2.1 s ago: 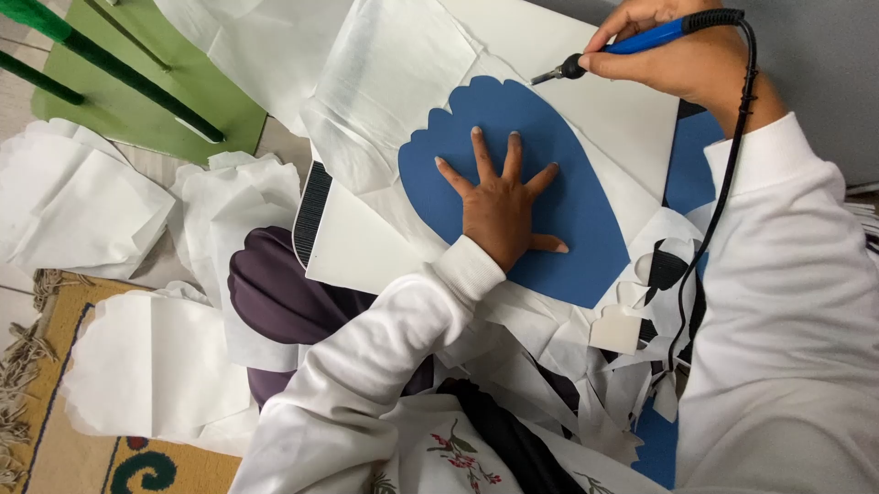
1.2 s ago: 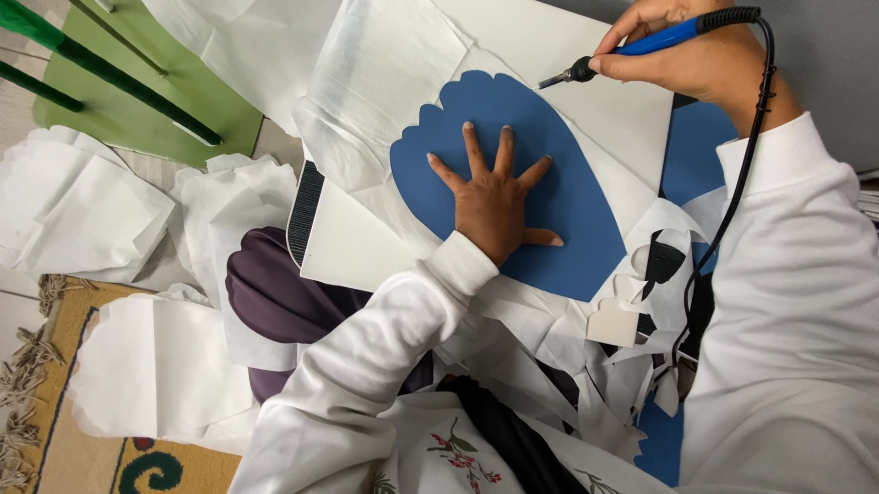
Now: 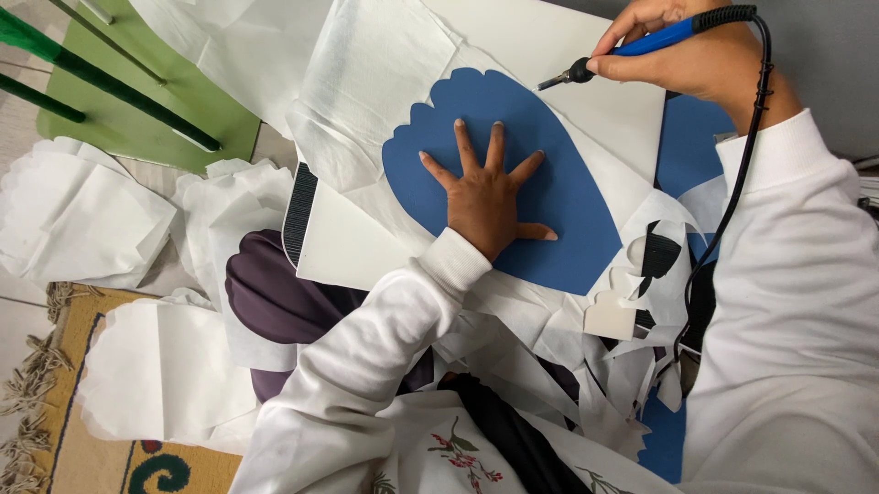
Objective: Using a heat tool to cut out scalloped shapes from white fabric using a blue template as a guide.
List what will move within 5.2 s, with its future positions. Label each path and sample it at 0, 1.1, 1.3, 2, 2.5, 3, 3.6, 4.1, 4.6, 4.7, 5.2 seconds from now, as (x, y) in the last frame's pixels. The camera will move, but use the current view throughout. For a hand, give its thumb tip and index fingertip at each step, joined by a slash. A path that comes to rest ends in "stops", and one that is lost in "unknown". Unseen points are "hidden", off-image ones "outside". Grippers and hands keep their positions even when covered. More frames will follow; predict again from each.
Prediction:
blue and black soldering iron: (646, 43) (564, 115) (545, 133) (526, 149) (482, 81) (477, 87) (454, 59) (429, 69) (409, 68) stops
left hand: (557, 241)/(542, 151) (553, 243)/(510, 156) (551, 243)/(512, 160) (505, 250)/(461, 163) (507, 250)/(458, 155) (506, 247)/(451, 155) (505, 245)/(455, 161) (504, 243)/(451, 158) stops
right hand: (594, 64)/(601, 56) (533, 84)/(531, 82) (517, 108)/(515, 101) (498, 119)/(497, 109) (428, 68)/(435, 64) (426, 81)/(442, 91) (408, 68)/(418, 44) (380, 82)/(387, 75) (364, 95)/(378, 92) stops

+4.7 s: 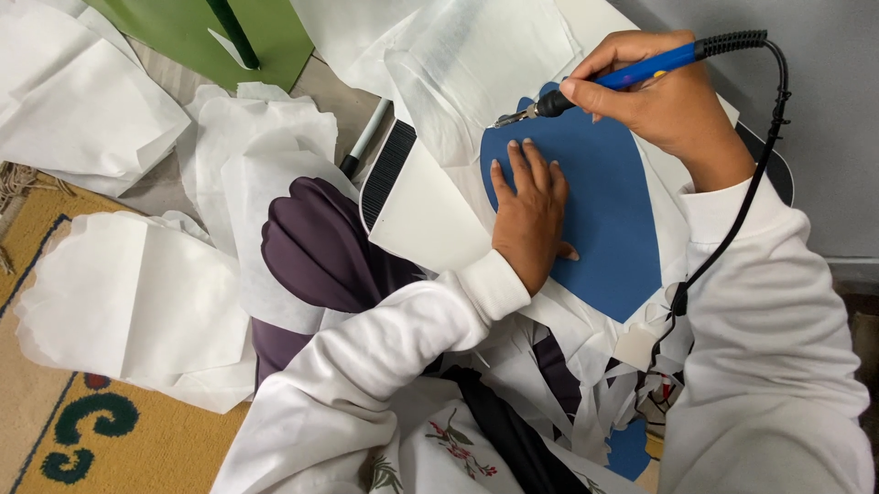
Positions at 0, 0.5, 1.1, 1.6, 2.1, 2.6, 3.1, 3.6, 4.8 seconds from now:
blue and black soldering iron: (625, 75) (617, 75) (623, 70) (615, 63) (616, 58) (625, 56) (632, 58) (630, 55) (639, 49)
right hand: (561, 86)/(568, 86) (553, 89)/(562, 87) (559, 83)/(570, 84) (551, 78)/(562, 80) (556, 69)/(563, 74) (565, 68)/(572, 73) (573, 72)/(580, 74) (569, 72)/(583, 70) (582, 64)/(587, 66)

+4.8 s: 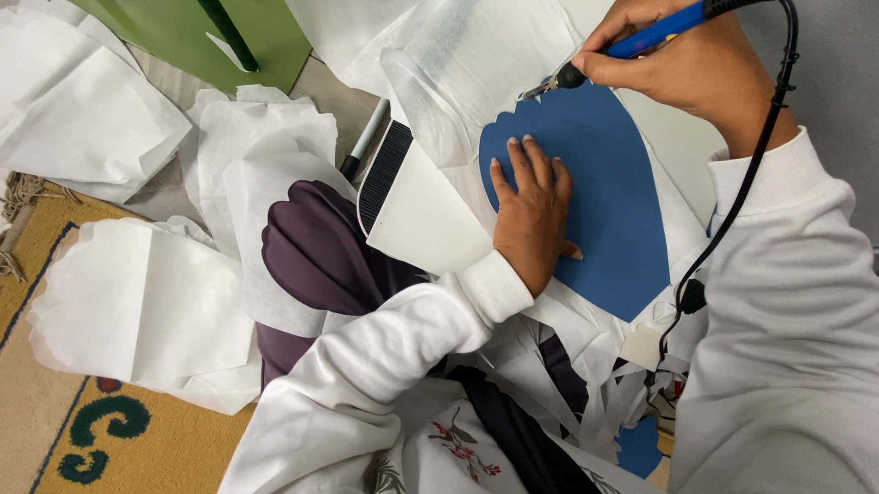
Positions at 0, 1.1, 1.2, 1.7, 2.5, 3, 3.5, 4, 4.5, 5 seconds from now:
blue and black soldering iron: (640, 41) (636, 36) (640, 34) (645, 27) (652, 30) (666, 36) (672, 45) (660, 42) (689, 41) (658, 122)
left hand: (577, 258)/(556, 160) (577, 258)/(556, 160) (577, 258)/(556, 160) (577, 258)/(557, 161) (577, 260)/(557, 161) (578, 260)/(559, 162) (578, 260)/(560, 161) (579, 260)/(560, 159) (578, 257)/(550, 172) (575, 256)/(552, 179)
right hand: (580, 58)/(586, 61) (579, 54)/(587, 53) (583, 55)/(588, 54) (593, 42)/(605, 46) (602, 43)/(613, 51) (617, 48)/(621, 55) (624, 58)/(629, 66) (621, 63)/(642, 64) (638, 32)/(673, 45) (587, 112)/(594, 111)

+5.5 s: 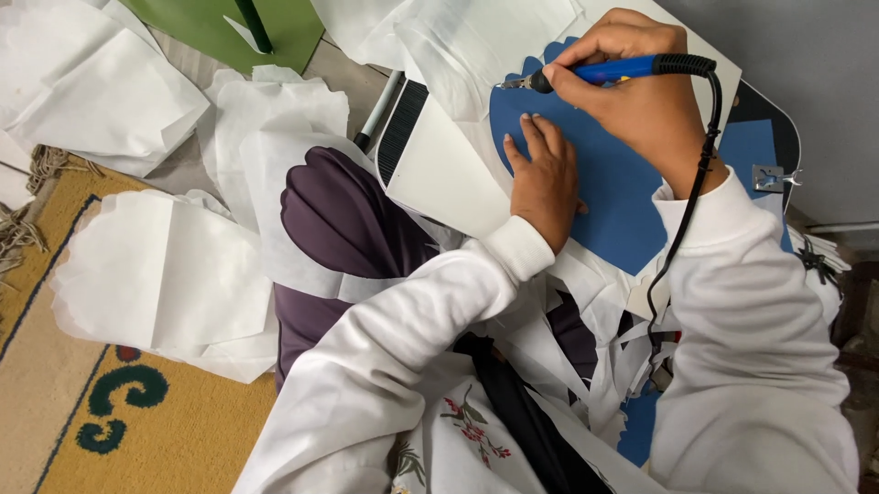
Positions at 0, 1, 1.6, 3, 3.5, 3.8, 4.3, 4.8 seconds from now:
blue and black soldering iron: (604, 71) (574, 90) (571, 108) (574, 116) (580, 136) (583, 136) (598, 162) (595, 142)
left hand: (580, 208)/(554, 131) (580, 206)/(557, 132) (581, 209)/(564, 118) (571, 174)/(561, 131) (564, 167)/(556, 138) (569, 175)/(560, 149) (569, 183)/(568, 148) (565, 177)/(562, 146)
right hand: (546, 61)/(557, 67) (517, 83)/(530, 82) (520, 103)/(528, 104) (523, 112)/(534, 113) (534, 130)/(542, 131) (536, 131)/(543, 135) (548, 156)/(555, 152) (545, 134)/(558, 136)

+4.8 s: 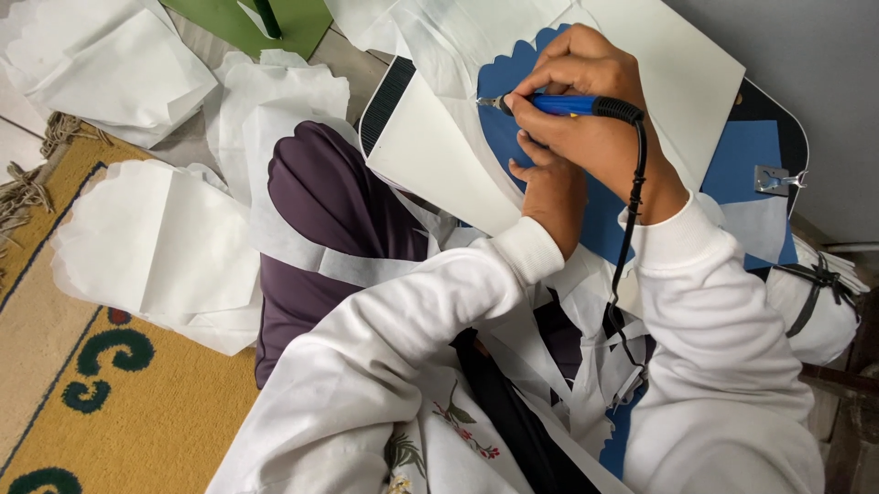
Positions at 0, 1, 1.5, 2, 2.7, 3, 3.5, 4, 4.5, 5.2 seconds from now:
blue and black soldering iron: (556, 104) (645, 96) (866, 227) (760, 311) (745, 341) (658, 258) (563, 158) (549, 145) (551, 151) (573, 168)
left hand: (552, 163)/(549, 132) (581, 190)/(547, 130) (528, 134)/(537, 141) (501, 119)/(541, 124) (502, 98)/(518, 115) (492, 81)/(520, 114) (487, 81)/(538, 108) (487, 83)/(540, 109) (488, 91)/(536, 112) (492, 83)/(537, 114)
right hand: (508, 95)/(518, 96) (587, 64)/(595, 66) (835, 183)/(853, 185) (725, 284)/(738, 277) (723, 311)/(730, 305) (617, 223)/(635, 223) (530, 127)/(539, 126) (516, 114)/(525, 113) (517, 119)/(525, 115) (536, 136)/(547, 134)

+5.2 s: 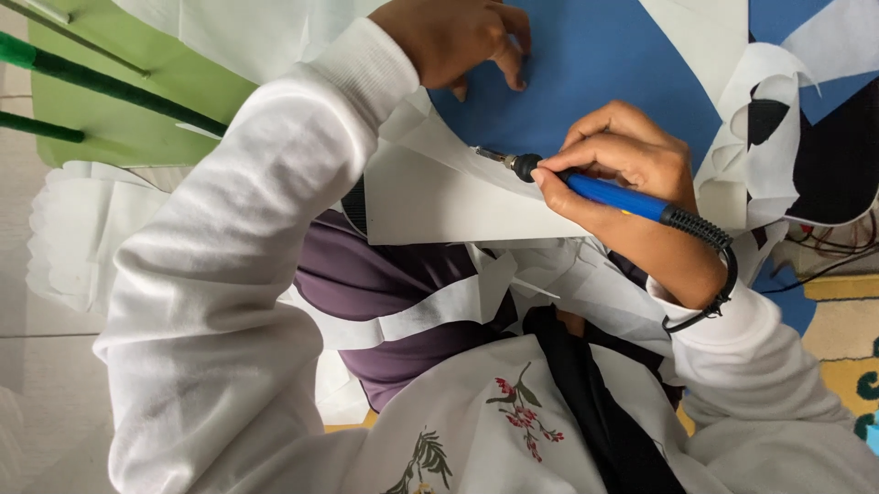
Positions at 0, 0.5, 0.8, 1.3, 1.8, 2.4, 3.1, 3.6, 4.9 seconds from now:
blue and black soldering iron: (596, 189) (630, 204) (652, 207) (635, 192) (676, 205) (689, 199) (723, 209) (743, 208) (761, 199)
left hand: (450, 82)/(516, 86) (452, 86)/(517, 84) (454, 85)/(521, 85) (459, 86)/(525, 84) (456, 89)/(523, 86) (499, 134)/(528, 88) (498, 134)/(535, 87) (501, 132)/(535, 89) (504, 137)/(539, 91)
right hand: (535, 171)/(546, 164) (569, 184)/(581, 181) (592, 185)/(603, 185) (576, 170)/(585, 170) (613, 182)/(622, 181) (628, 175)/(639, 179) (662, 188)/(675, 192) (680, 191)/(694, 192) (694, 194)/(709, 191)

